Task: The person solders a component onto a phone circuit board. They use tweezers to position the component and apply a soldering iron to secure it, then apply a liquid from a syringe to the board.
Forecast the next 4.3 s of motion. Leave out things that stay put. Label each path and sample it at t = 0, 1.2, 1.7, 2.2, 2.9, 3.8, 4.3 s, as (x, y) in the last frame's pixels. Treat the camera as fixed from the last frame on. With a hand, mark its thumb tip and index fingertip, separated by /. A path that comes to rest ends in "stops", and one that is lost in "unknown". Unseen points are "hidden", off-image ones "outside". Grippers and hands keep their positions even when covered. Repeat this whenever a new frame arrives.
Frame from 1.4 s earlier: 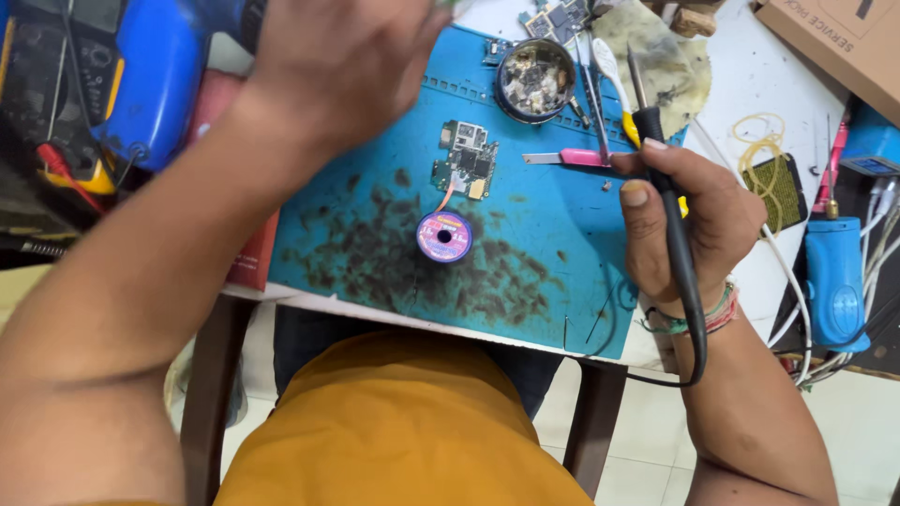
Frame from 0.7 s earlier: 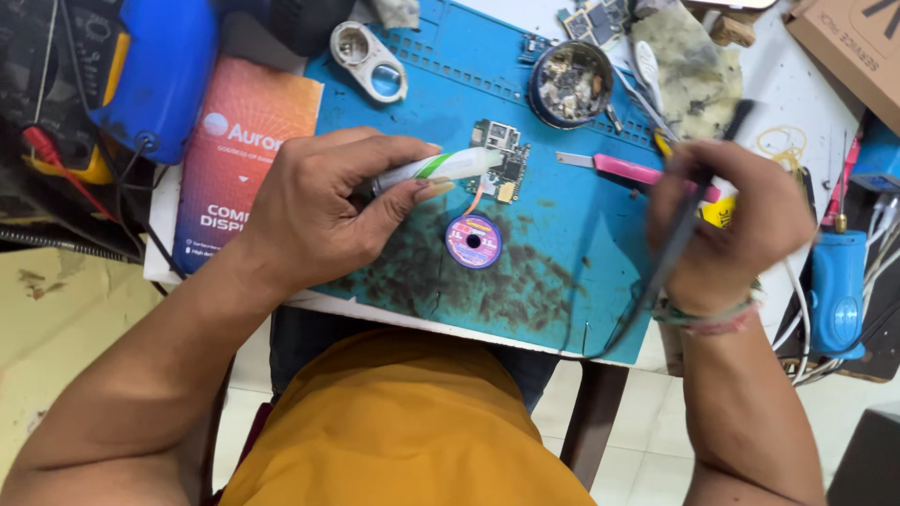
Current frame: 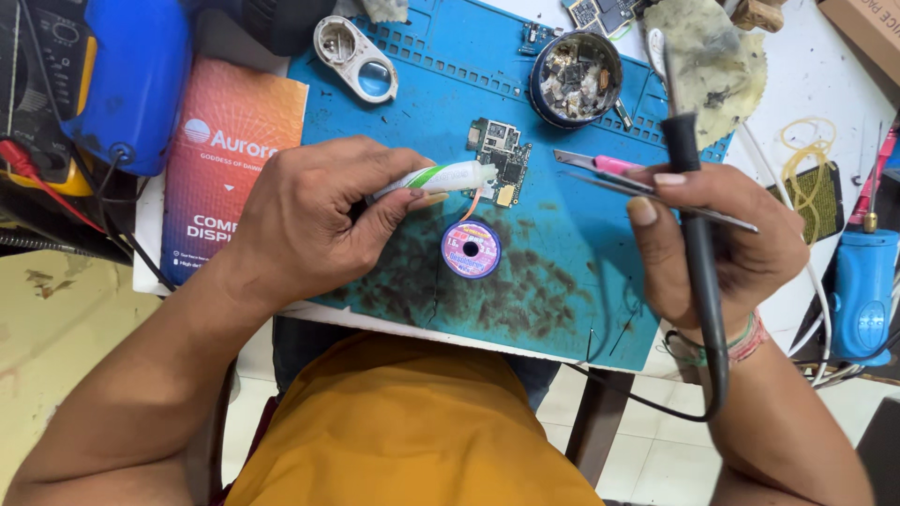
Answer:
black soldering iron: (692, 211) (630, 187) (622, 193) (604, 196) (604, 198) (595, 215) (648, 218)
white and green syringe: (415, 181) (420, 186) (391, 163) (364, 144) (354, 151) stops
metal tweezers: (661, 197) (597, 185) (588, 183) (568, 186) (566, 183) (573, 204) (510, 134)
left hand: (414, 192)/(423, 165) (419, 198)/(425, 168) (396, 174)/(396, 136) (419, 205)/(396, 142) (490, 291)/(456, 204) (503, 200)/(513, 173) (471, 180)/(487, 155)
right hand: (643, 191)/(665, 174) (591, 197)/(610, 182) (582, 196)/(594, 183) (564, 202)/(572, 182) (561, 197)/(570, 181) (545, 213)/(563, 174) (641, 213)/(628, 157)

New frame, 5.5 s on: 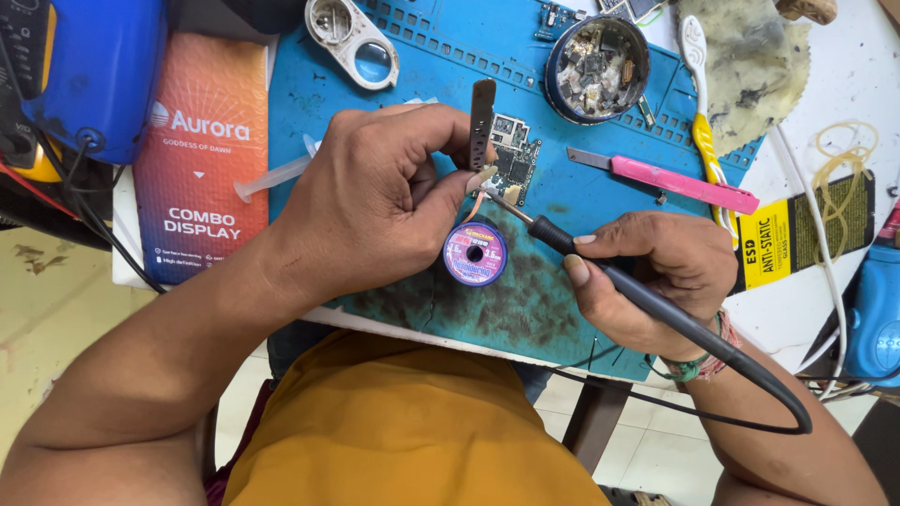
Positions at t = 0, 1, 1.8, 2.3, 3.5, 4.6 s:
black soldering iron: (612, 278) (631, 270) (621, 281) (611, 283) (582, 296) (586, 295)
metal tweezers: (481, 129) (506, 24) outside outside hidden hidden
left hand: (472, 179)/(478, 155) (393, 36)/(400, 30) (479, 291)/(461, 218) (488, 286)/(464, 217) (495, 281)/(471, 221) (487, 293)/(468, 185)
right hand: (578, 258)/(592, 244) (588, 244)/(604, 234) (577, 258)/(593, 240) (570, 266)/(587, 246) (562, 271)/(560, 264) (560, 274)/(564, 266)

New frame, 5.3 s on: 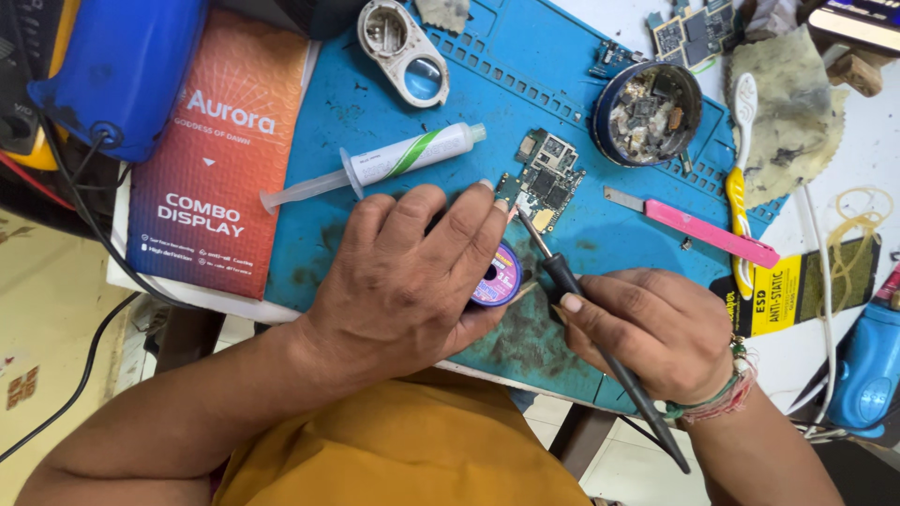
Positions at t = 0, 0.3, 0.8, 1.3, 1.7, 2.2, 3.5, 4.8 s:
black soldering iron: (591, 323) (590, 323) (589, 321) (592, 320) (591, 320) (592, 320) (592, 326) (595, 243)
purple desoldering wick spool: (494, 274) (494, 274) (495, 274) (496, 273) (494, 274) (493, 269) (491, 263) (446, 262)
left hand: (496, 307)/(499, 203) (496, 307)/(499, 203) (496, 308)/(498, 202) (498, 308)/(500, 202) (497, 307)/(500, 202) (489, 294)/(494, 222) (483, 291)/(489, 235) (467, 287)/(454, 246)
right hand: (575, 299)/(574, 293) (574, 297)/(568, 291) (574, 295)/(571, 290) (576, 295)/(572, 289) (577, 296)/(571, 289) (579, 295)/(574, 291) (579, 301)/(574, 298) (526, 246)/(576, 183)

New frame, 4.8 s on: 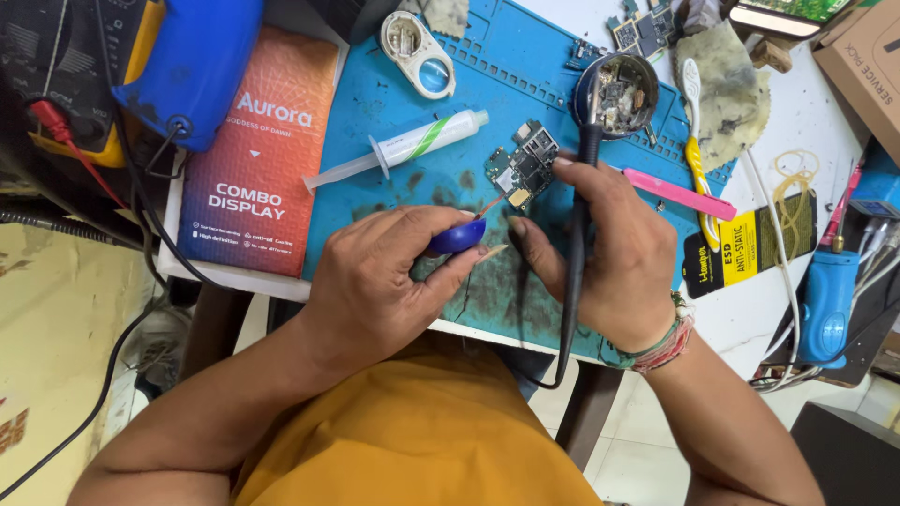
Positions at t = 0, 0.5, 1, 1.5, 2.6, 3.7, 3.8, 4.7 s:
black soldering iron: (581, 211) (609, 241) (590, 299) (580, 300) (565, 306) (564, 297) stops
purple desoldering wick spool: (457, 236) (479, 228) (487, 234) (489, 232) (490, 235) (488, 241) stops
left hand: (477, 257)/(464, 220) (471, 246)/(478, 210) (483, 254)/(485, 214) (480, 254)/(487, 214) (480, 257)/(487, 220) stops
right hand: (521, 222)/(560, 161) (568, 255)/(598, 195) (576, 296)/(589, 275) (554, 291)/(571, 274) (538, 293)/(556, 277) (551, 282)/(552, 266) stops

